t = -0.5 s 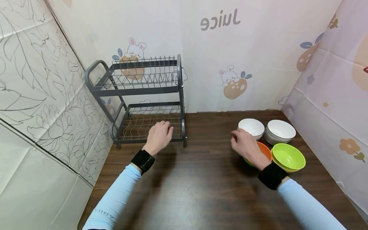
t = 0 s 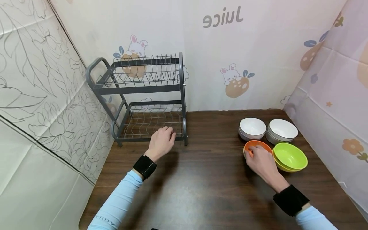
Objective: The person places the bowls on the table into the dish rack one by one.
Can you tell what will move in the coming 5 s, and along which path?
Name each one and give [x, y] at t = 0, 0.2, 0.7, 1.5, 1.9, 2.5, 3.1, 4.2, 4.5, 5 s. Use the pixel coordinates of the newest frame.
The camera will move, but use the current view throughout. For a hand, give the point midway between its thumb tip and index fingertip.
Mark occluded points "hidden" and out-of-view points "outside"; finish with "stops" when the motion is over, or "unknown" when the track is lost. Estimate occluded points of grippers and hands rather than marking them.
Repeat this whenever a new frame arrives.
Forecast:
orange bowl: [258, 149] [258, 150] [256, 149] [248, 137] [228, 128] [211, 124] [200, 125] [189, 127] [180, 129] [162, 126]
left hand: [179, 136] [180, 136] [180, 135] [184, 135] [189, 135] [192, 128] [201, 127] [194, 131] [185, 134] [169, 132]
right hand: [254, 152] [254, 158] [254, 159] [248, 148] [231, 140] [214, 137] [207, 139] stops

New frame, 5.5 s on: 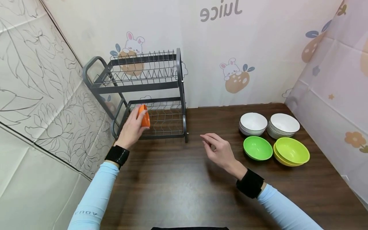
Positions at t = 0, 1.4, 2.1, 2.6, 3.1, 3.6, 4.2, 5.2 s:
orange bowl: [144, 117] [133, 109] [134, 108] [136, 107] [135, 107] stops
left hand: [153, 120] [141, 110] [141, 108] [139, 108] [137, 107] [136, 108] [135, 107] [150, 114]

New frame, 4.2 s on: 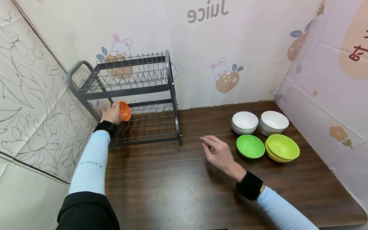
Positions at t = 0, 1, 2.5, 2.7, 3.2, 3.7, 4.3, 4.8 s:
small green bowl: [250, 147] [250, 147] [250, 147] [250, 147] [250, 145] [248, 144] [238, 137] [222, 130]
left hand: [125, 111] [141, 117] [184, 147] [185, 148] [186, 148] [190, 148] stops
right hand: [207, 143] [206, 144] [239, 143] [244, 150] [246, 154] [246, 154] [238, 147] [226, 141]

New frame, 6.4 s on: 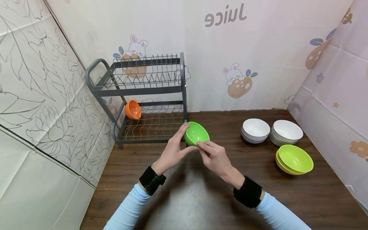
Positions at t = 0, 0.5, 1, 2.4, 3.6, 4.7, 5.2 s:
small green bowl: [197, 134] [189, 136] [171, 135] [146, 113] [147, 109] stops
left hand: [199, 137] [195, 139] [178, 140] [155, 115] [154, 113] [152, 113] [153, 109]

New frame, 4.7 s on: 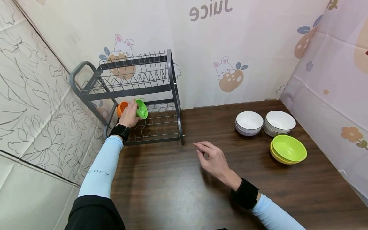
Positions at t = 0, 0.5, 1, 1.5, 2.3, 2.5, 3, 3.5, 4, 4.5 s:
white bowl with dark rim: [250, 121] [250, 121] [250, 121] [250, 121] [250, 121] [247, 120] [247, 120] [247, 121] [247, 118] [243, 116]
left hand: [144, 114] [145, 109] [165, 135] [181, 154] [181, 156] [182, 156] [183, 156] stops
right hand: [201, 149] [201, 149] [197, 150] [197, 155] [250, 129] [251, 130] [251, 129] [252, 128] [252, 126] [248, 124]

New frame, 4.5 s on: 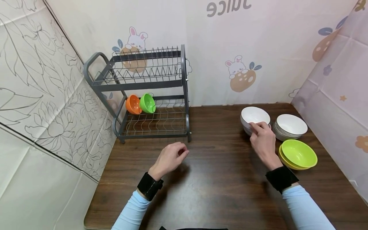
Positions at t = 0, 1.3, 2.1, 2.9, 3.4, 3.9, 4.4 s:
white bowl with dark rim: [255, 118] [230, 115] [218, 117] [205, 124] [199, 126] [188, 122] [177, 121]
left hand: [193, 154] [194, 155] [199, 146] [203, 130] [199, 129] [192, 128] [182, 127]
right hand: [258, 126] [235, 126] [223, 129] [212, 138] [206, 141] [209, 139] [211, 138]

